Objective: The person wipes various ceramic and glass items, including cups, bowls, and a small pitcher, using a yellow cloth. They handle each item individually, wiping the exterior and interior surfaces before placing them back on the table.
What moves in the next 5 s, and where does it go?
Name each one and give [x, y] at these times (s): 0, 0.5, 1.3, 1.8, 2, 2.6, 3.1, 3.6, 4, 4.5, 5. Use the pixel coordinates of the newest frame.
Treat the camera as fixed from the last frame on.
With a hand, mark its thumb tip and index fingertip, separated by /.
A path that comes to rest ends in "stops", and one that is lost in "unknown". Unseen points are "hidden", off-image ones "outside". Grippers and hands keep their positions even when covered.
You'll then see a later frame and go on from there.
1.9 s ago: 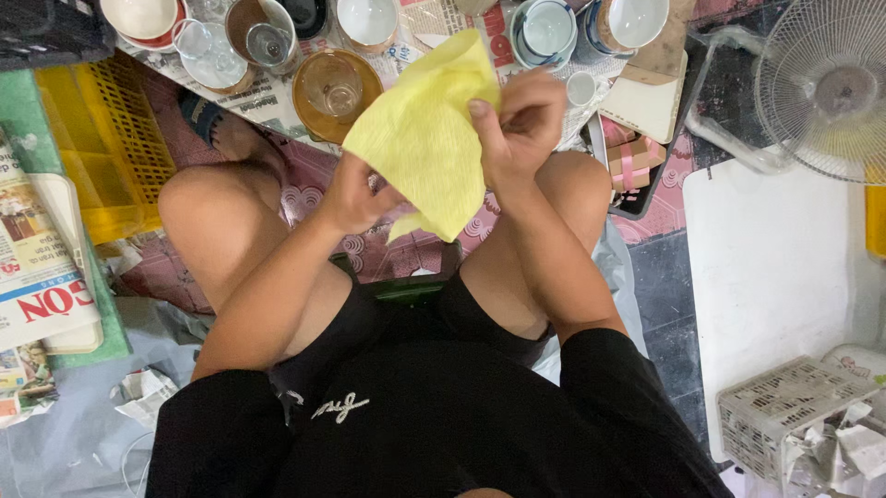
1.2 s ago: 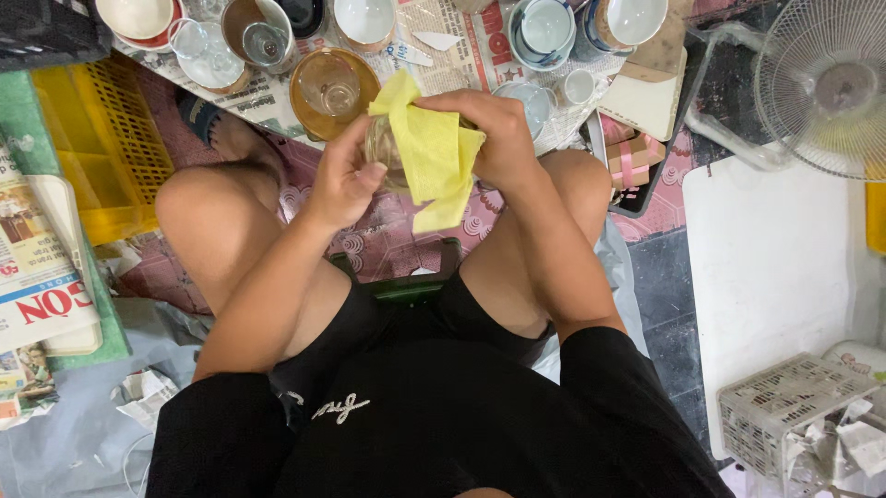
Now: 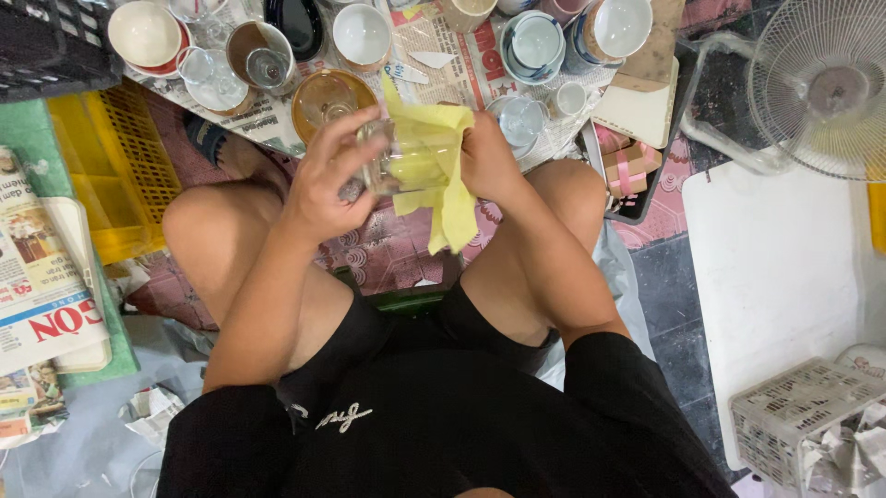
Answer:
yellow cloth: [440, 163] [404, 168] [433, 159] [437, 159] [438, 161] [427, 144] [395, 108] [411, 117] [425, 151] [434, 142] [429, 132]
clear drinking glass: [404, 156] [369, 151] [391, 157] [403, 160] [404, 158] [384, 136] [381, 150] [378, 141] [376, 151] [388, 149] [374, 135]
left hand: [380, 182]/[386, 133] [368, 163]/[385, 145] [394, 207]/[375, 110] [404, 196]/[378, 134] [394, 178]/[378, 138] [381, 167]/[345, 123] [395, 176]/[357, 116] [390, 177]/[356, 109] [389, 192]/[362, 107] [404, 189]/[375, 105] [372, 163]/[349, 89]
right hand: [425, 147]/[422, 132] [441, 147]/[428, 136] [425, 136]/[436, 124] [421, 151]/[439, 131] [424, 145]/[434, 134] [448, 114]/[434, 119] [452, 129]/[504, 97] [448, 148]/[435, 146] [454, 182]/[422, 164] [413, 195]/[409, 169] [450, 195]/[417, 145]

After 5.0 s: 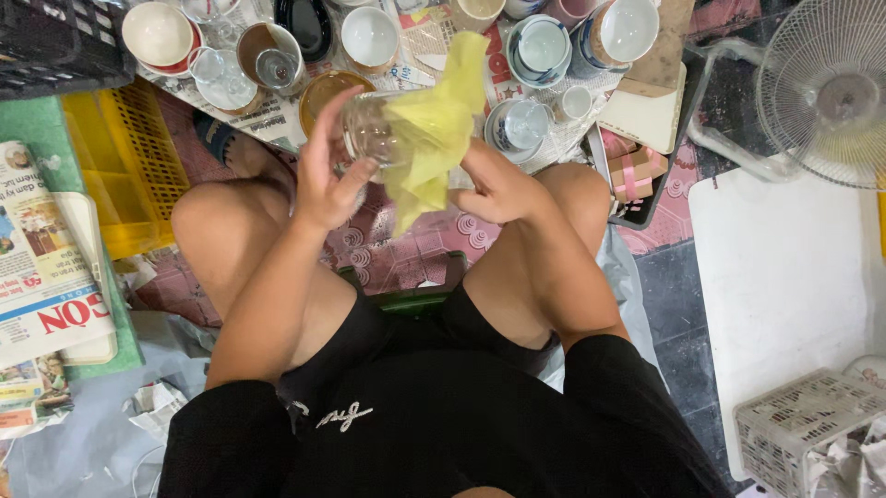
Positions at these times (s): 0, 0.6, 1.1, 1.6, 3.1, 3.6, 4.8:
yellow cloth: [433, 131] [369, 104] [382, 104] [430, 122] [499, 135] [591, 93] [508, 169]
clear drinking glass: [379, 134] [345, 144] [371, 147] [398, 149] [458, 209] [444, 160] hidden
left hand: [376, 162]/[355, 88] [341, 152]/[352, 96] [378, 175]/[372, 107] [376, 185]/[382, 110] [464, 231]/[461, 164] [439, 190]/[435, 128] [445, 140]/[448, 93]
right hand: [454, 194]/[421, 144] [460, 174]/[432, 165] [416, 175]/[425, 141] [432, 187]/[411, 161] [528, 154]/[537, 123] [655, 110]/[651, 78] [553, 165]/[547, 177]

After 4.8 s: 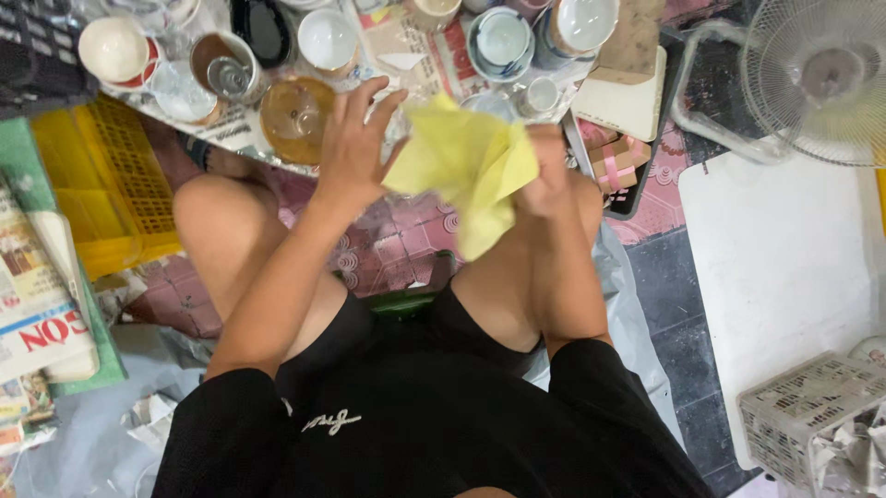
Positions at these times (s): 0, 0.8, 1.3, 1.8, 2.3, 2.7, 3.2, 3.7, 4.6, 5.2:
yellow cloth: [464, 166] [439, 160] [443, 144] [416, 96] [341, 174] [338, 198] [308, 218] [302, 180] [325, 164] [358, 131]
cream ribbed ceramic cup: [433, 11] outside outside [208, 50] [333, 202] [323, 187] [327, 171] hidden hidden [341, 172]
left hand: [405, 140]/[400, 93] [446, 36]/outside [459, 0]/outside [138, 58]/[214, 14] [312, 166]/[332, 140] [312, 152]/[342, 141] [312, 146]/[346, 147] [343, 178]/[349, 154] [362, 187]/[372, 157] [323, 156]/[358, 145]
right hand: [508, 159]/[505, 171] [482, 162]/[474, 172] [487, 145]/[481, 160] [479, 86]/[459, 97] [383, 232]/[356, 175] [378, 228]/[346, 178] [359, 221]/[359, 210] [352, 208]/[351, 194] [368, 204]/[427, 154] [358, 206]/[365, 174]

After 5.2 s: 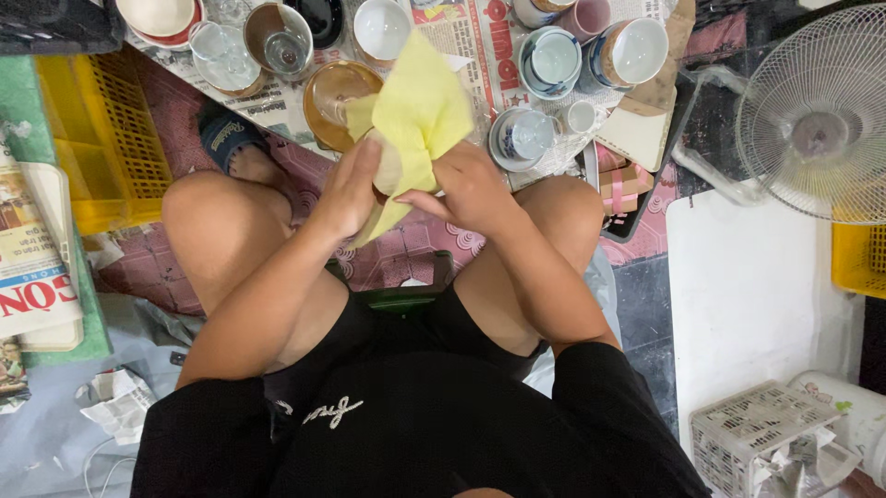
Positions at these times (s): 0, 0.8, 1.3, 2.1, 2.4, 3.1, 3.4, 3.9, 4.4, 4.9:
yellow cloth: [415, 125] [442, 141] [445, 161] [446, 166] [450, 162] [455, 154] [450, 141] [451, 149] [425, 161] [418, 157]
cream ribbed ceramic cup: [383, 163] [408, 174] [421, 167] [413, 164] [416, 161] [417, 162] [418, 161] [407, 168] [371, 184] [374, 185]
left hand: [370, 144]/[399, 137] [424, 215]/[406, 130] [423, 212]/[395, 128] [398, 192]/[410, 142] [404, 197]/[410, 137] [417, 207]/[401, 123] [417, 189]/[404, 131] [407, 212]/[397, 146] [349, 169]/[385, 149] [370, 190]/[390, 161]
right hand: [403, 201]/[416, 169] [431, 197]/[440, 187] [434, 187]/[428, 175] [423, 208]/[427, 173] [421, 202]/[423, 169] [424, 192]/[427, 158] [432, 182]/[428, 164] [428, 206]/[436, 180] [412, 214]/[447, 203] [422, 213]/[441, 193]

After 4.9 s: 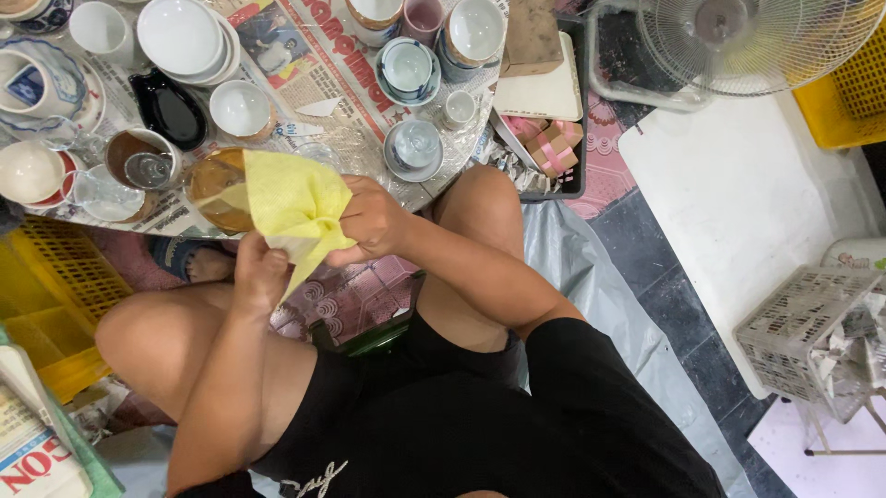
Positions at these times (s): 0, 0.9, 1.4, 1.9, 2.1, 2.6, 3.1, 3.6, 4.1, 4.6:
yellow cloth: [298, 210] [310, 203] [313, 199] [312, 189] [309, 187] [301, 207] [309, 206] [315, 198] [310, 189] [312, 186]
cream ribbed ceramic cup: [284, 246] [294, 234] [291, 231] [287, 223] [286, 225] [284, 243] [288, 226] [291, 220] stops
left hand: [275, 254]/[297, 217] [326, 251]/[290, 200] [326, 247]/[267, 193] [320, 254]/[266, 195] [307, 260]/[271, 201] [250, 234]/[295, 212] [273, 246]/[300, 214] [297, 249]/[289, 204] [305, 248]/[287, 198] [311, 249]/[269, 185]
right hand: [323, 258]/[335, 233] [328, 249]/[331, 226] [328, 247]/[322, 225] [316, 241]/[317, 226] [314, 250]/[314, 227] [310, 250]/[300, 235] [314, 239]/[301, 228] [312, 242]/[298, 217] [305, 243]/[295, 217] [313, 242]/[299, 211]

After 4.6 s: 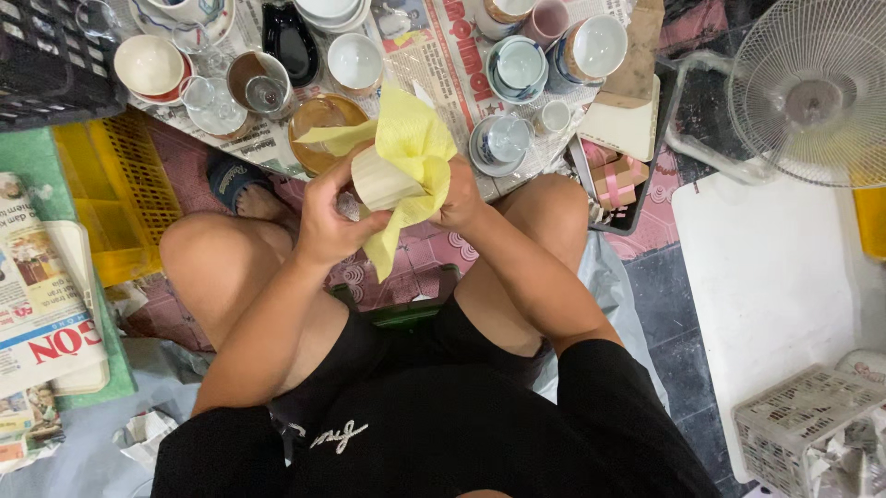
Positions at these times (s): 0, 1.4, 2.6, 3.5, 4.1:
yellow cloth: [411, 155] [415, 143] [393, 138] [368, 198] [385, 192]
cream ribbed ceramic cup: [382, 178] [386, 172] [354, 184] hidden hidden
left hand: [397, 215]/[375, 143] [369, 192]/[376, 145] [356, 201]/[361, 141] [377, 218]/[367, 163] [393, 209]/[373, 155]
right hand: [395, 209]/[392, 175] [400, 200]/[402, 179] [384, 229]/[401, 155] [378, 220]/[386, 166] [387, 198]/[394, 140]

